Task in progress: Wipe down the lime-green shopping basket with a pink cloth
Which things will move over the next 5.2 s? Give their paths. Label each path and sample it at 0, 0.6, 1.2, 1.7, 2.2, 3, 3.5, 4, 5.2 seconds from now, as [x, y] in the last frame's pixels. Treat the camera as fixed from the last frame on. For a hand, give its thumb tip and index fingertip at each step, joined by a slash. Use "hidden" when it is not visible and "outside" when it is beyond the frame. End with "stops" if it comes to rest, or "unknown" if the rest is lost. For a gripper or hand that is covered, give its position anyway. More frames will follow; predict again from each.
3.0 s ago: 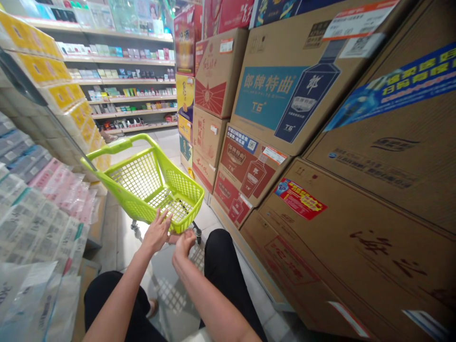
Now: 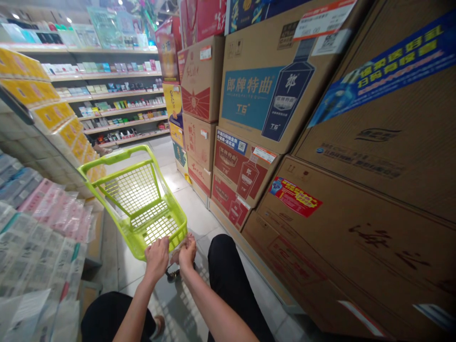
lime-green shopping basket cart: [140, 203] [135, 206] [132, 208] [132, 209] [130, 210] [130, 213] stops
pink cloth: [181, 250] [181, 243] [172, 238] [170, 240] [164, 244] [159, 222] [161, 220] [166, 259] [171, 234]
left hand: [165, 241]/[169, 238] [163, 239]/[166, 239] [156, 237]/[161, 247] [156, 239]/[162, 245] [147, 242]/[157, 245] [149, 248]/[161, 247] [151, 250]/[161, 247] [154, 252]/[161, 248] [148, 256]/[152, 255]
right hand: [184, 242]/[187, 235] [182, 243]/[184, 234] [175, 242]/[175, 232] [172, 245]/[171, 236] [167, 250]/[166, 241] [161, 234]/[153, 232] [165, 229]/[155, 224] [171, 246]/[167, 247] [168, 242]/[168, 236]

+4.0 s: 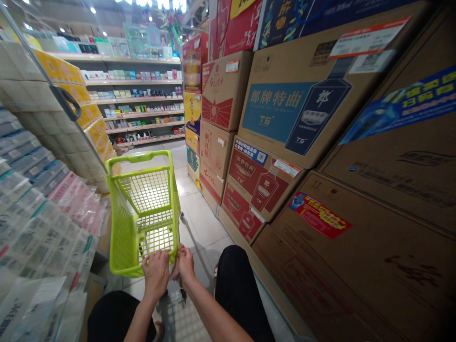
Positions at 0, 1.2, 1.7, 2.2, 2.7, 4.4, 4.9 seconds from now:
lime-green shopping basket cart: [145, 215] [147, 216] [152, 218] [157, 220] [152, 211] [126, 231] [137, 223]
pink cloth: [177, 263] [183, 238] [198, 225] [194, 233] [182, 234] [195, 228] [199, 258]
left hand: [167, 254]/[172, 251] [160, 257]/[163, 257] [167, 255]/[162, 262] [185, 263]/[183, 265] [170, 236]/[166, 235] [168, 237]/[167, 240] [173, 234]/[171, 235]
right hand: [182, 251]/[178, 251] [180, 246]/[180, 240] [195, 233]/[192, 227] [194, 243]/[189, 238] [179, 243]/[175, 233] [194, 237]/[192, 227] [205, 243]/[208, 240]

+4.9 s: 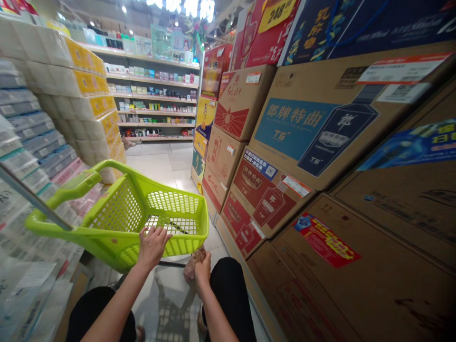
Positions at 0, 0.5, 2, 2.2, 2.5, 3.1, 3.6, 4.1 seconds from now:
pink cloth: [192, 265] [196, 257] [199, 241] [199, 251] [198, 250] [191, 241] [182, 244] [172, 253]
left hand: [170, 235]/[167, 236] [175, 232]/[172, 234] [181, 230]/[176, 232] [181, 230]/[176, 232] [181, 231]/[177, 233] [177, 233]/[177, 228] [156, 236]/[157, 225] [154, 244]/[157, 228]
right hand: [201, 250]/[203, 248] [200, 252]/[205, 245] [201, 244]/[206, 235] [202, 249]/[206, 241] [201, 248]/[206, 243] [193, 243]/[197, 234] [185, 245]/[186, 236] [175, 250]/[175, 240]

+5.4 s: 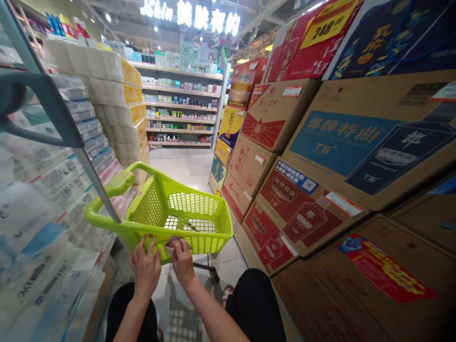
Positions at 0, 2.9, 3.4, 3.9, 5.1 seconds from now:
lime-green shopping basket cart: [167, 215] hidden [173, 203] [174, 203] [173, 209]
pink cloth: [173, 244] [164, 216] [174, 205] [186, 213] [192, 218]
right hand: [172, 247]/[170, 241] [162, 226]/[159, 219] [170, 211]/[167, 202] [182, 219]/[178, 210] [191, 220]/[185, 215]

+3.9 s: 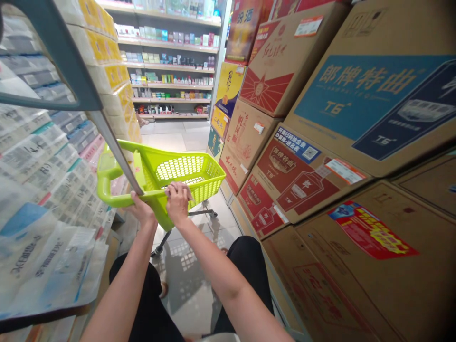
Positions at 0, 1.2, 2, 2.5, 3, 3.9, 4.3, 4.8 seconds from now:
lime-green shopping basket cart: [163, 181] [162, 186] [160, 192] [159, 193] stops
pink cloth: [177, 190] [183, 194] [197, 193] [227, 189] [224, 190] [231, 200] [225, 203] [221, 202]
left hand: [131, 195]/[130, 195] [165, 203]/[160, 195] [163, 209]/[157, 201] [164, 215]/[158, 206] [162, 218]/[155, 209] [161, 221]/[152, 211] [162, 221]/[152, 211] [165, 218]/[157, 209]
right hand: [174, 196]/[169, 187] [183, 197]/[176, 192] [198, 196]/[193, 192] [223, 193]/[218, 186] [224, 193]/[217, 190] [234, 198]/[235, 189] [226, 201]/[223, 197] [219, 201]/[215, 197]

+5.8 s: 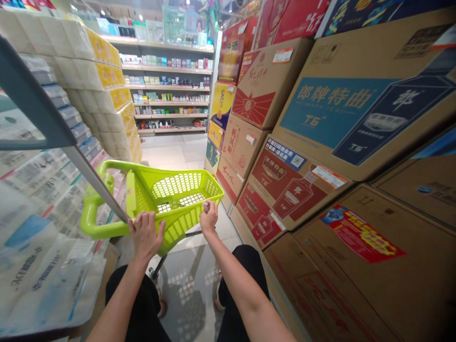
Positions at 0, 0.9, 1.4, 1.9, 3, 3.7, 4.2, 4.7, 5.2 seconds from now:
pink cloth: [207, 207] [169, 227] [147, 233] [181, 221] [155, 217] [163, 238] [163, 238] [161, 231] [163, 237]
left hand: [163, 223]/[156, 215] [139, 231]/[127, 221] [129, 227]/[120, 213] [135, 227]/[122, 214] [119, 230]/[129, 214] [124, 230]/[132, 212] [131, 230]/[136, 212] [138, 226]/[139, 212] [133, 226]/[134, 212]
right hand: [204, 210]/[199, 204] [178, 221]/[174, 214] [157, 228]/[151, 223] [178, 224]/[179, 216] [140, 237]/[132, 230] [147, 244]/[138, 243] [145, 246]/[138, 244] [157, 239]/[151, 240] [161, 243]/[155, 246]

